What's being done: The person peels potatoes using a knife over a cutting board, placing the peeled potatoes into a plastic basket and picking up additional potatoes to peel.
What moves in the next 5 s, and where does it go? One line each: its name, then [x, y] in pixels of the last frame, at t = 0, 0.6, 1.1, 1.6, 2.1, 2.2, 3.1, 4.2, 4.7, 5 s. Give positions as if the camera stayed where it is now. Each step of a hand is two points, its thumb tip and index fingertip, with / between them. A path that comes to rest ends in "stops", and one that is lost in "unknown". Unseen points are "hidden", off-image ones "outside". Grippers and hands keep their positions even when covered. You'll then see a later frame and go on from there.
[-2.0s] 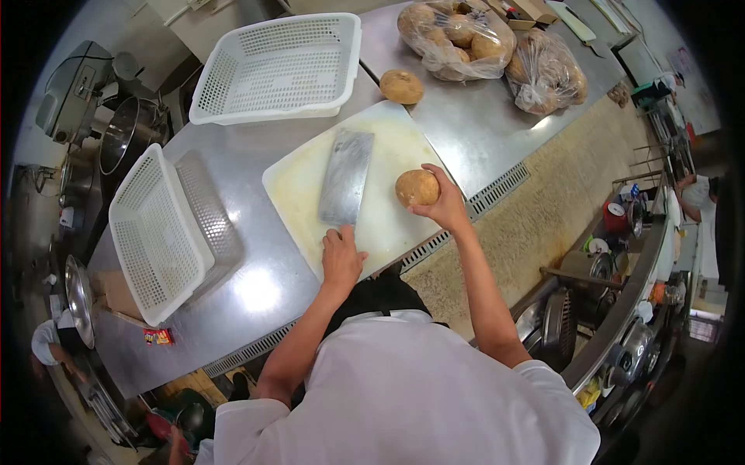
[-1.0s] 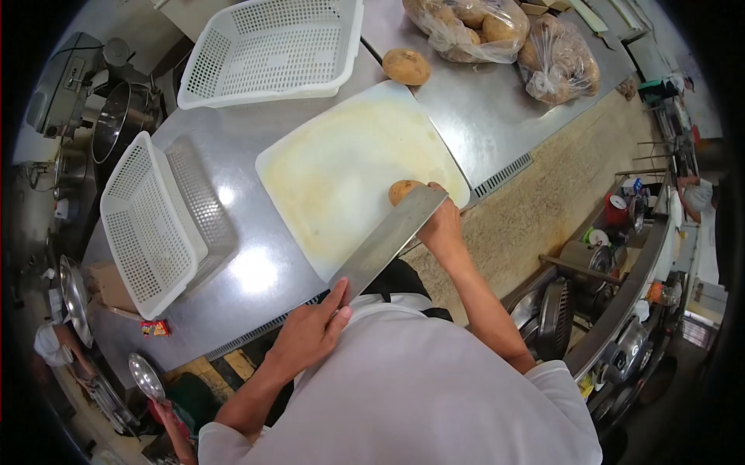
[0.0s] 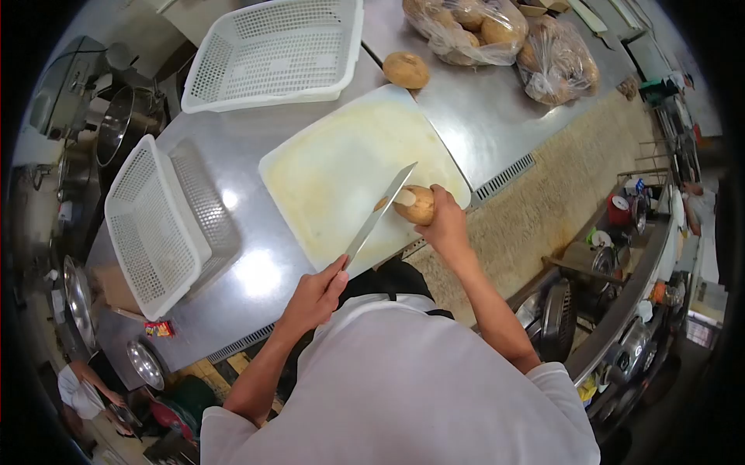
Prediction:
steel cleaver with wooden handle: [380, 214] [352, 198] [338, 181] stops
large round potato: [416, 205] [400, 207] [393, 185] stops
left hand: [344, 273]/[347, 259] [336, 254]/[328, 237] [322, 238]/[313, 218] [315, 233]/[313, 219] [387, 235]/[392, 218] [426, 247]/[435, 230] [550, 299]/[557, 286] [595, 244]/[597, 238] [612, 212]/[611, 207] [620, 222]/[619, 214]
right hand: [421, 227]/[433, 190] [408, 229]/[413, 186] [393, 200]/[417, 167] [393, 207]/[409, 175] [474, 237]/[473, 219] [493, 258]/[495, 242] [571, 304]/[572, 296] [613, 250]/[604, 243] [624, 212]/[620, 206] [630, 211]/[626, 205]

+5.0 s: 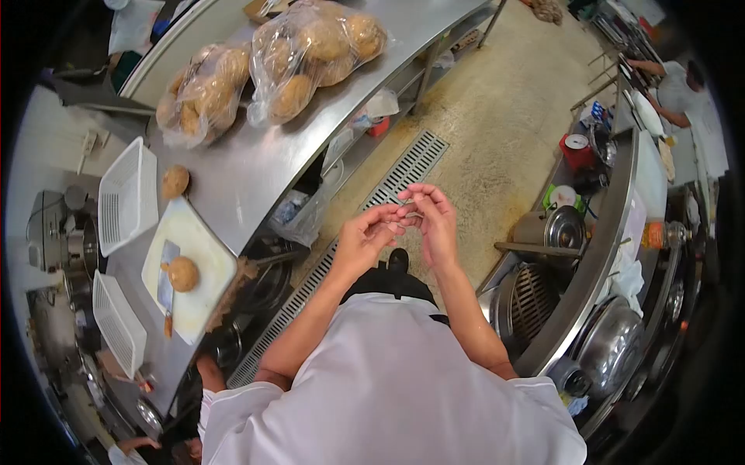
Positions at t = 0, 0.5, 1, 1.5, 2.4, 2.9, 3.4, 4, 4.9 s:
steel cleaver with wooden handle: [166, 280] [166, 280] [166, 280] [166, 280] [166, 280] [166, 280] [166, 280] [159, 287] [154, 319]
left hand: [394, 225]/[400, 210] [394, 221]/[398, 208] [373, 217]/[379, 204] [337, 221]/[346, 209] [324, 259]/[325, 243] [239, 330]/[229, 318] [171, 342]/[165, 336] [169, 328]/[156, 317] [157, 355]/[159, 344]
right hand: [418, 195]/[410, 188] [408, 197]/[400, 190] [386, 195]/[378, 187] [348, 201]/[340, 192] [326, 238]/[319, 231] [280, 290]/[276, 282] [199, 308]/[206, 294] [186, 291]/[171, 266] [192, 288]/[184, 280]

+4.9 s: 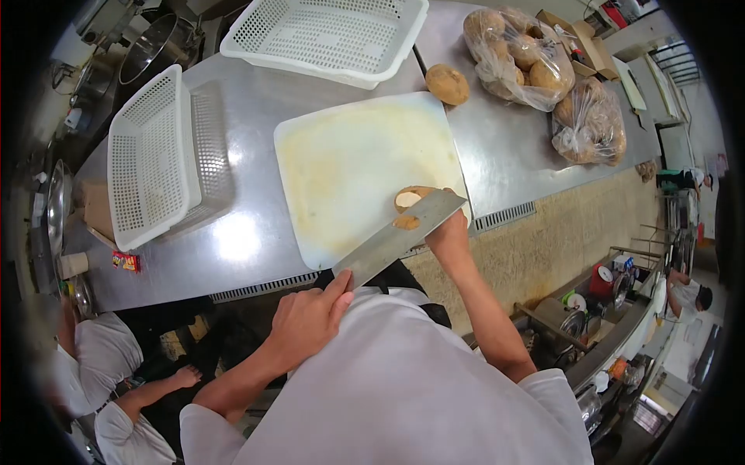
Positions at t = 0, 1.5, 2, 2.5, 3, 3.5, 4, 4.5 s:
steel cleaver with wooden handle: [397, 239] [402, 207] [403, 202] [407, 201] [417, 194] [405, 183] [410, 236] [418, 213]
large round potato: [418, 203] [427, 203] [425, 205] [423, 209] [422, 206] [421, 212] [430, 203] [438, 215]
left hand: [349, 297]/[346, 275] [367, 255]/[368, 239] [364, 249]/[368, 231] [366, 250]/[371, 234] [385, 243]/[387, 232] [374, 223]/[377, 244] [366, 288]/[367, 269] [384, 259]/[384, 256]
right hand: [430, 221]/[431, 205] [447, 185]/[443, 180] [444, 193]/[443, 186] [445, 190]/[440, 185] [446, 190]/[442, 184] [430, 198]/[438, 190] [424, 226]/[445, 195] [424, 230]/[451, 196]

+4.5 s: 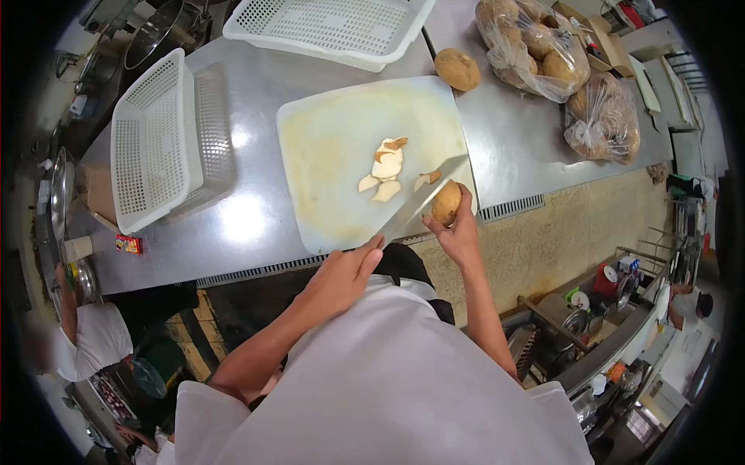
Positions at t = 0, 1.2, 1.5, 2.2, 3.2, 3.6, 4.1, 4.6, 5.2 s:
steel cleaver with wooden handle: [420, 200] [430, 176] [425, 178] [414, 219] [420, 167] [418, 213] [424, 173] [421, 203] [432, 167]
large round potato: [442, 203] [446, 198] [447, 197] [437, 185] stops
left hand: [382, 247]/[384, 244] [395, 224]/[397, 237] [392, 218]/[388, 243] [369, 275]/[367, 255] [388, 206]/[390, 233] [376, 268]/[375, 251] [394, 223]/[396, 234] [369, 257]/[371, 240] [399, 208]/[394, 231]
right hand: [427, 218]/[457, 184] [446, 222]/[465, 181] [444, 221]/[464, 181] [441, 211]/[453, 176] [455, 179]/[457, 168] [473, 171]/[460, 173] [471, 166]/[461, 167] [471, 167]/[460, 168] [468, 171]/[466, 167]

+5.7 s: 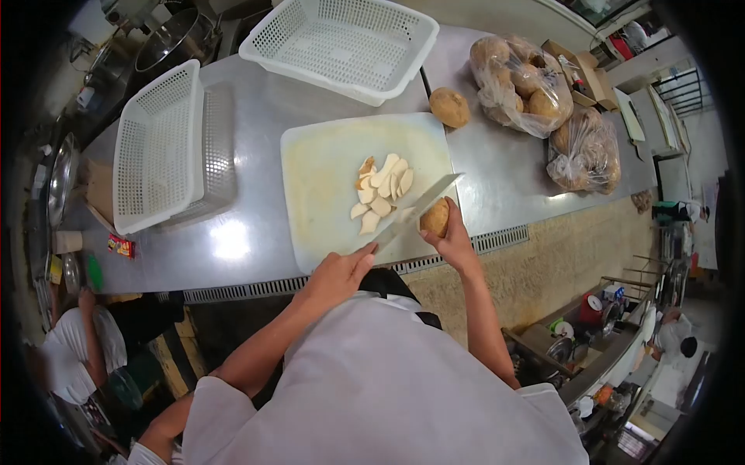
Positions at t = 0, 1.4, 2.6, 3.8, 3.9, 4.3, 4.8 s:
steel cleaver with wooden handle: [413, 213] [411, 241] [429, 215] [414, 245] [422, 238] [420, 222] [414, 232]
left hand: [373, 257]/[375, 244] [364, 290]/[361, 273] [397, 252]/[396, 240] [369, 290]/[368, 271] [381, 282]/[377, 266] [385, 265]/[384, 251] [365, 276]/[364, 263]
right hand: [424, 232]/[446, 197] [433, 246]/[439, 212] [457, 216]/[459, 206] [420, 239]/[430, 212] [421, 240]/[435, 210] [421, 239]/[442, 207] [431, 241]/[452, 208]

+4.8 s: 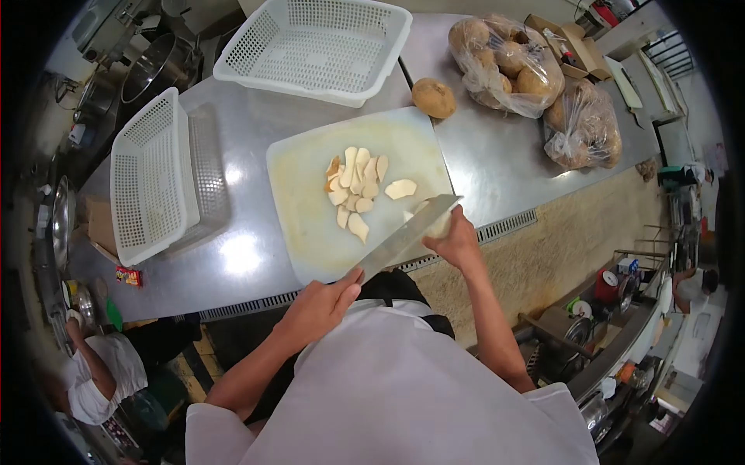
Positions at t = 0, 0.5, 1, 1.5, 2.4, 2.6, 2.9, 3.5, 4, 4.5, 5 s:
steel cleaver with wooden handle: [405, 236] [417, 226] [414, 216] [395, 217] [419, 213] [412, 212] [412, 247] [425, 219] [418, 256] [424, 236] [412, 222]
large round potato: [431, 219] [432, 224] [435, 222] [435, 219] [435, 222] [433, 226] [433, 220] [435, 226] [434, 228] [434, 234] [439, 232]
left hand: [358, 287]/[358, 273] [369, 274]/[369, 273] [383, 257]/[378, 280] [357, 262]/[357, 283] [379, 257]/[375, 269] [380, 244]/[379, 271] [361, 295]/[361, 279] [388, 259]/[386, 252] [372, 300]/[369, 286] [390, 274]/[384, 270] [377, 253]/[370, 277]
right hand: [428, 240]/[447, 203] [428, 245]/[449, 208] [430, 243]/[452, 202] [425, 238]/[447, 205] [429, 243]/[445, 209] [423, 244]/[444, 207] [425, 237]/[434, 209] [430, 244]/[446, 211] [437, 241]/[441, 221] [448, 246]/[451, 227] [437, 246]/[450, 219]

